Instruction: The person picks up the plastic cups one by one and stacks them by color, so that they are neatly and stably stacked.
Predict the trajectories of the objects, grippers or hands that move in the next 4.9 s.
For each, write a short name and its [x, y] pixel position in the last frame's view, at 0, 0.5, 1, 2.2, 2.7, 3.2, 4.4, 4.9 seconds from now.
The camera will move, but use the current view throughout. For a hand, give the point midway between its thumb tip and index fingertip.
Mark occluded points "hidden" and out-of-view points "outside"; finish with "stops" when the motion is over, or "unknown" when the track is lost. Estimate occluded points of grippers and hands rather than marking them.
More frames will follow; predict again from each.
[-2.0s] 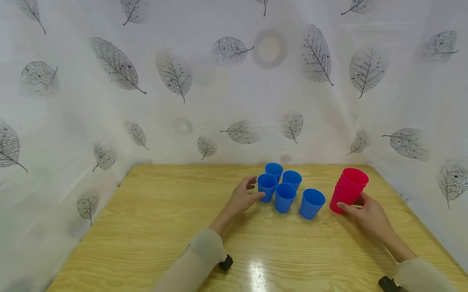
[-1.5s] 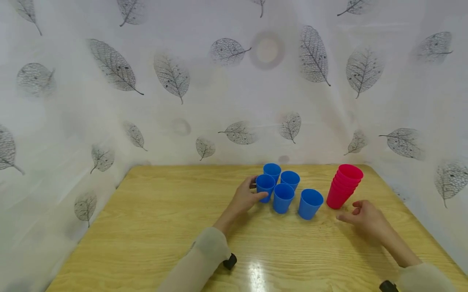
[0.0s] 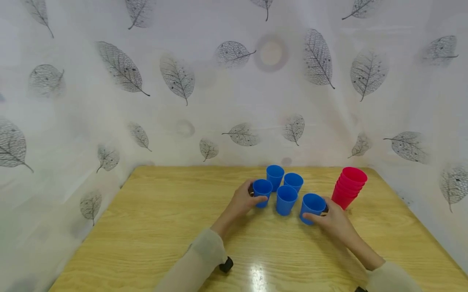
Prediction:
blue plastic cup: [262, 193] [261, 199] [259, 207] [257, 227] [258, 234] stops
blue plastic cup: [312, 208] [313, 211] [311, 215] [302, 223] [300, 224] [301, 218] [291, 206] [280, 207]
left hand: [263, 188] [262, 195] [261, 204] [258, 226] [258, 232] stops
right hand: [309, 207] [309, 210] [307, 215] [299, 223] [297, 224] [298, 219] [288, 205] [276, 207]

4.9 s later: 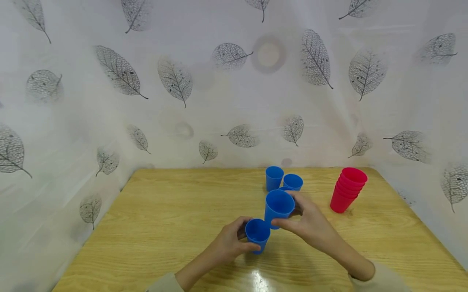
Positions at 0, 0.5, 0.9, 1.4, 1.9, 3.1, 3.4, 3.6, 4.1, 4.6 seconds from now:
blue plastic cup: [279, 208] [265, 216] [261, 219] [260, 223] [257, 229] stops
right hand: [274, 209] [260, 216] [257, 220] [255, 224] [266, 219] [301, 199] [294, 200] [291, 199] [287, 199] [284, 199]

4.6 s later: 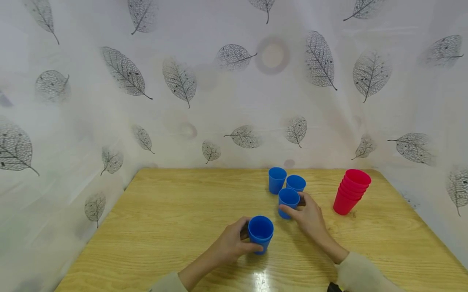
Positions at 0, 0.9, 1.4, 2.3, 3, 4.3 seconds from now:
blue plastic cup: [289, 203] [300, 205] [304, 205] [278, 203] [267, 214] [262, 225]
right hand: [287, 200] [298, 201] [302, 200] [274, 200] [262, 210] [283, 203]

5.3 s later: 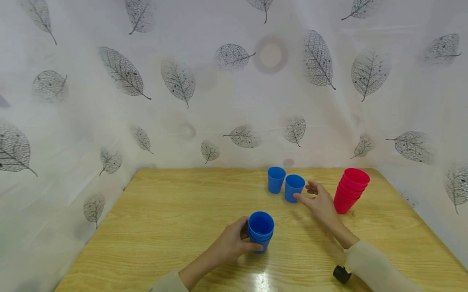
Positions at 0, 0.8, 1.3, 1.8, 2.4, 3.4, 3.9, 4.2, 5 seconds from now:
blue plastic cup: [294, 188] [293, 188] [299, 192] [305, 198] [304, 206] [277, 201] [268, 208] [267, 212] [261, 220]
right hand: [302, 187] [292, 184] [296, 186] [302, 193] [300, 200] [273, 196] [263, 202] [263, 206] [266, 208]

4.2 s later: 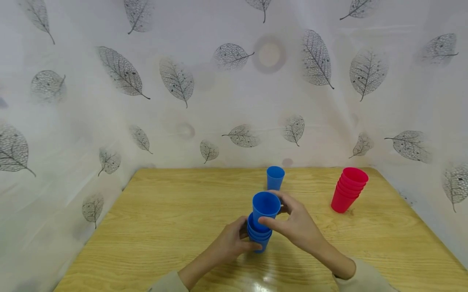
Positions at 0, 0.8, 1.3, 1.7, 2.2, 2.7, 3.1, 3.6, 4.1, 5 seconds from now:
blue plastic cup: [265, 211] [260, 219] stops
blue plastic cup: [275, 178] [275, 178] [275, 178] [275, 178] [275, 178] [275, 178] [273, 179] [278, 182] [285, 191] [296, 203]
right hand: [262, 206] [265, 207] [276, 198] [290, 188] [289, 180] [274, 176] [272, 174] [275, 177] [283, 186] [295, 198]

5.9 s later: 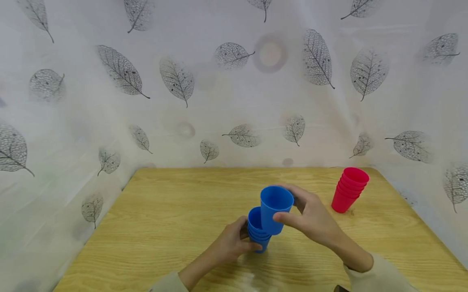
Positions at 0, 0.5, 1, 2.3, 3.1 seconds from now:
blue plastic cup: [276, 209] [271, 201] [265, 203] [264, 212] [259, 214]
right hand: [272, 201] [267, 194] [261, 197] [260, 208] [280, 206]

